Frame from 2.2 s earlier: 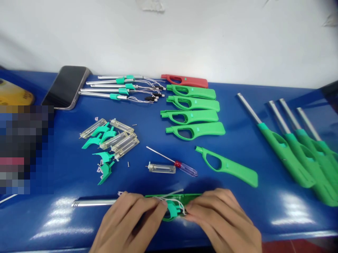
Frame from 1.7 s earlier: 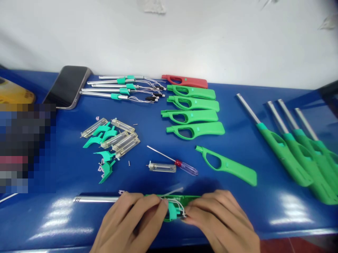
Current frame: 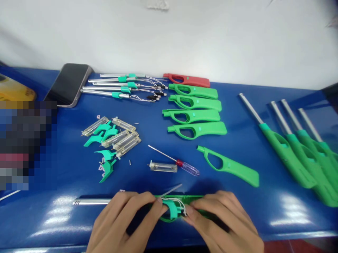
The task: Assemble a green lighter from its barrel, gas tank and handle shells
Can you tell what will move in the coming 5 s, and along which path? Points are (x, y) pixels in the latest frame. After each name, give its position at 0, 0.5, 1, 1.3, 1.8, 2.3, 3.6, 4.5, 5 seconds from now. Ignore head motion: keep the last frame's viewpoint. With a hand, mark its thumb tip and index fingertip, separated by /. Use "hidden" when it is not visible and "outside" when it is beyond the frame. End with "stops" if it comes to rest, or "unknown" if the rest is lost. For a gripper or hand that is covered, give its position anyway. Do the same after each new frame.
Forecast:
open green lighter body with metal barrel: (167, 206) (168, 204) (168, 204) (168, 205) (168, 204) (167, 203) (166, 203) (166, 204) (154, 209)
right hand: (191, 210)/(185, 213) (190, 206)/(188, 213) (192, 208)/(185, 211) (194, 209)/(184, 208) (202, 216)/(188, 215) (196, 227)/(183, 217) (190, 212)/(182, 217) (194, 208)/(186, 208) (192, 182)/(181, 176)

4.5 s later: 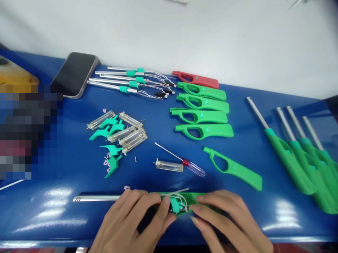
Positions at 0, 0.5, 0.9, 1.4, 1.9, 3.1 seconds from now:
open green lighter body with metal barrel: (172, 202) (163, 207) stops
clear gas tank: (170, 166) (170, 166) (169, 167) (177, 178) (197, 179) (175, 206)
left hand: (157, 211)/(170, 204) (129, 196)/(146, 192) (115, 177)/(124, 167) (114, 193)/(131, 187) (134, 188)/(139, 185) (141, 193)/(152, 205)
right hand: (199, 207)/(192, 208) (198, 182)/(188, 175) (178, 171)/(173, 163) (195, 185)/(182, 174) (212, 179)/(203, 165) (178, 205)/(171, 200)

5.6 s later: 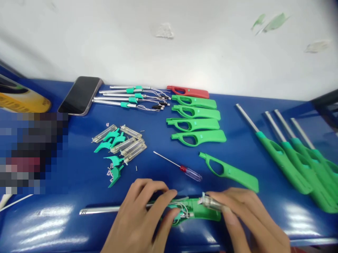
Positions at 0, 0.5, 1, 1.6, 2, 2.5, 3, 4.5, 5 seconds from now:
open green lighter body with metal barrel: (177, 209) (180, 211) (180, 212) (182, 212) (183, 212) (184, 212) (185, 213) (181, 212) (176, 209)
left hand: (166, 205)/(177, 194) (166, 206)/(182, 202) (164, 207)/(181, 202) (165, 211)/(183, 203) (169, 212)/(183, 207) (167, 215)/(183, 205) (172, 221)/(184, 209) unknown

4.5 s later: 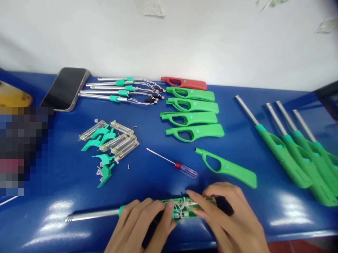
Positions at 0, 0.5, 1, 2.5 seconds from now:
open green lighter body with metal barrel: (175, 209) (170, 207) (170, 208) (160, 214)
green handle shell half: (227, 167) (227, 167) (227, 167) (182, 215)
right hand: (203, 204)/(190, 193) (202, 206)/(186, 192) (210, 206)/(187, 192) unknown

